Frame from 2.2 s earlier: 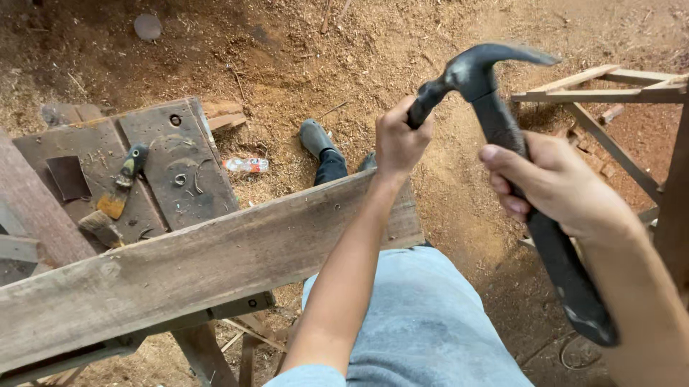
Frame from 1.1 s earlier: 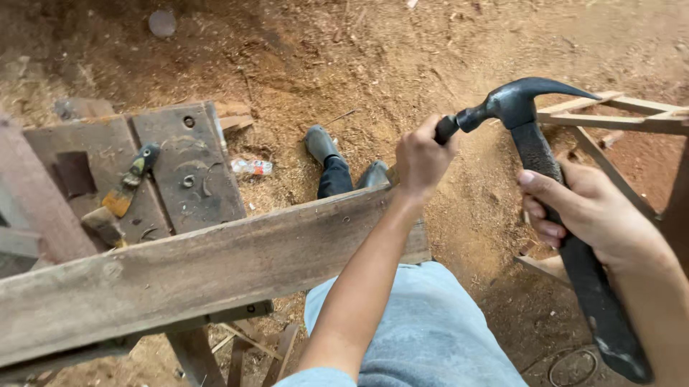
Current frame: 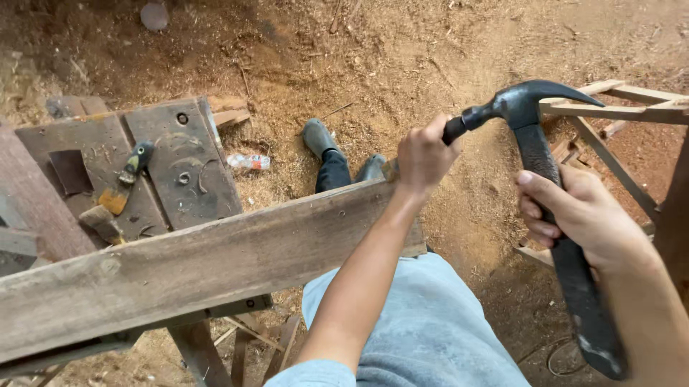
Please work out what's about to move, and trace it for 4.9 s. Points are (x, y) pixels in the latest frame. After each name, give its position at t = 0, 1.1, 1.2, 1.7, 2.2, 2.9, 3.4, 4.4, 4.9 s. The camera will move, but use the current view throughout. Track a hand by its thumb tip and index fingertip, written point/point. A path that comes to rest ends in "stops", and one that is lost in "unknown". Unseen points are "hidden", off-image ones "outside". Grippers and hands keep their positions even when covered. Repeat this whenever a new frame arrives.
black claw hammer: (549, 193) (553, 198) (556, 197) (593, 188) (564, 195) (626, 175) (554, 201) (630, 195) (596, 206)
left hand: (455, 127)/(450, 131) (453, 135)/(451, 138) (453, 130)/(452, 134) (453, 136)/(448, 142) (451, 135)/(451, 140) (469, 135)/(453, 140) (459, 140)/(454, 150) (457, 137)/(451, 143) (450, 137)/(447, 143)
right hand: (532, 186)/(544, 205) (549, 175)/(549, 191) (544, 176)/(541, 190) (555, 178)/(553, 199) (558, 180)/(553, 195) (585, 173)/(574, 189) (564, 199)/(562, 218) (593, 180)/(582, 198) (571, 191)/(567, 206)

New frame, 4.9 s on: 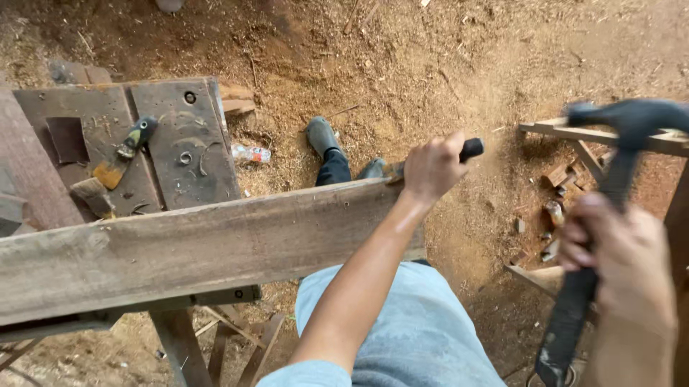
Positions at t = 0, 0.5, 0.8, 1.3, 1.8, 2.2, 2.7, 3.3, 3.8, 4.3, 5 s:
black claw hammer: (601, 220) (547, 228) (599, 219) (543, 231) (576, 232) (633, 235) (547, 242) (582, 244) (604, 243) (579, 243) (592, 245)
black-handled chisel: (433, 161) (429, 154) (432, 162) (429, 152) (431, 161) (428, 163) (434, 164) (421, 162) (414, 158) (417, 172) (410, 161)
left hand: (460, 142)/(456, 148) (460, 146)/(454, 147) (459, 146)/(455, 151) (465, 143)/(459, 148) (472, 152)/(461, 149) (456, 149)/(456, 152) (461, 155)/(463, 143) (451, 150)/(447, 150) (453, 149)/(443, 153) (451, 155)/(444, 157) (443, 157)/(441, 160)
right hand: (577, 203)/(572, 218) (534, 212)/(536, 228) (574, 198)/(566, 214) (543, 216)/(544, 239) (547, 214)/(544, 225) (600, 213)/(590, 229) (543, 210)/(541, 232) (564, 224)/(553, 241) (578, 230)/(568, 243) (555, 217)/(547, 237) (576, 239)/(565, 252)

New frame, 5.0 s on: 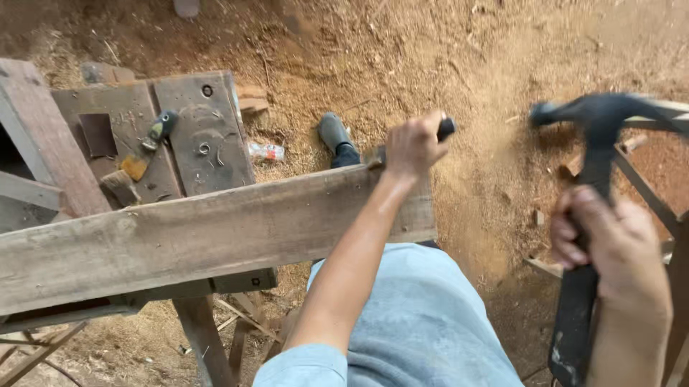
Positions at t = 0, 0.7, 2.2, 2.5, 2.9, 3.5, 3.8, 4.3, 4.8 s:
black claw hammer: (590, 213) (514, 208) (608, 198) (523, 228) (515, 226) (566, 230) (501, 233) (487, 221) (537, 221)
black-handled chisel: (412, 145) (398, 144) (423, 147) (411, 154) (402, 148) (401, 150) (395, 148) (405, 147) (394, 152)
left hand: (444, 139)/(442, 143) (435, 129)/(429, 130) (457, 129)/(453, 131) (453, 135)/(451, 132) (443, 135)/(436, 140) (436, 133)/(428, 139) (434, 128)/(429, 139) (440, 129)/(430, 138) (430, 131)/(425, 139)
right hand: (573, 208)/(563, 222) (497, 183)/(500, 204) (601, 188)/(579, 204) (511, 205)/(507, 223) (497, 197)/(502, 220) (552, 214)/(542, 225) (487, 200)/(483, 220) (473, 198)/(468, 213) (530, 208)/(519, 223)

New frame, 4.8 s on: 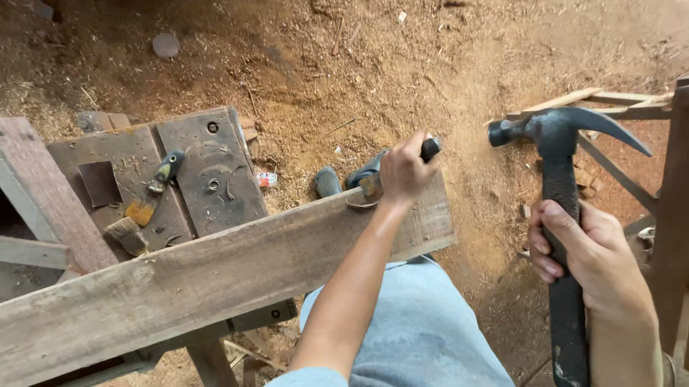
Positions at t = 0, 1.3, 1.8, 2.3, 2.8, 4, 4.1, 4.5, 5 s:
black claw hammer: (562, 224) (591, 202) (545, 215) (528, 213) (516, 233) (583, 195) (576, 200) (534, 228) (575, 201)
black-handled chisel: (402, 168) (418, 164) (421, 161) (420, 150) (404, 160) (410, 151) (410, 150) (411, 157) (411, 157)
left hand: (435, 145)/(430, 153) (450, 134)/(444, 144) (449, 132)/(445, 144) (448, 135)/(444, 143) (444, 134)/(438, 132) (435, 122)/(432, 136) (437, 121)/(433, 133) (440, 123)/(436, 135) (436, 128)/(434, 136)
right hand: (554, 212)/(544, 226) (570, 184)/(551, 207) (522, 199)/(524, 217) (508, 198)/(519, 220) (497, 217)/(506, 240) (576, 195)/(565, 213) (567, 196)/(557, 211) (523, 213)/(519, 231) (554, 188)/(545, 201)

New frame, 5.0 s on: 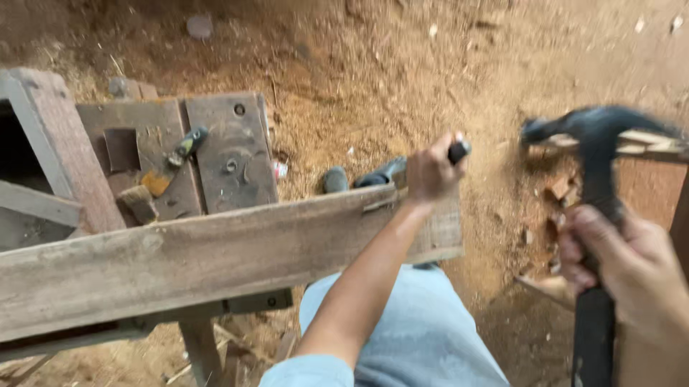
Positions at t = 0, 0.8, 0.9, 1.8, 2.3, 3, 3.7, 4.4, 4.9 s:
black claw hammer: (598, 228) (587, 233) (612, 220) (580, 236) (565, 231) (543, 233) (538, 211) (541, 222) (516, 233)
black-handled chisel: (432, 167) (437, 170) (432, 172) (412, 168) (402, 163) (404, 173) (391, 163) (392, 175) (400, 176)
left hand: (460, 141)/(457, 149) (470, 147)/(463, 154) (467, 153)/(459, 160) (450, 153)/(442, 155) (432, 143)/(425, 152) (439, 137)/(435, 145) (418, 137)/(415, 151) (422, 149)/(418, 158) (426, 156)/(425, 165)
right hand: (578, 213)/(566, 224) (566, 209)/(559, 226) (584, 200)/(573, 215) (573, 234)/(562, 245) (556, 222)/(544, 232) (521, 198)/(518, 218) (518, 198)/(513, 214) (513, 202)/(514, 216) (491, 218)/(497, 234)

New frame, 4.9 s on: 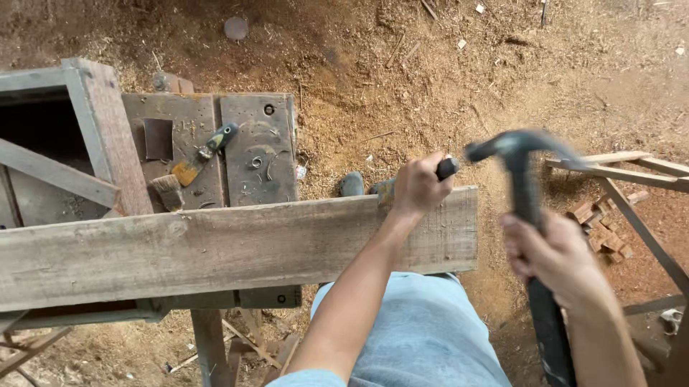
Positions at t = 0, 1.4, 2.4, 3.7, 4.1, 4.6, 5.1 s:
black claw hammer: (532, 239) (516, 221) (518, 234) (506, 247) (505, 248) (549, 240) (547, 254)
black-handled chisel: (419, 184) (411, 176) (408, 186) (405, 187) (406, 183) (390, 160) (415, 170)
left hand: (445, 165)/(443, 175) (436, 151)/(434, 162) (439, 159)/(436, 169) (438, 176)/(440, 176) (434, 166)/(433, 176) (435, 157)/(416, 145) (463, 154)/(441, 159)
right hand: (507, 223)/(513, 240) (498, 214)/(494, 224) (497, 223)/(501, 242) (481, 240)/(490, 257) (492, 238)/(498, 259) (535, 242)/(528, 250) (527, 246)/(521, 257)

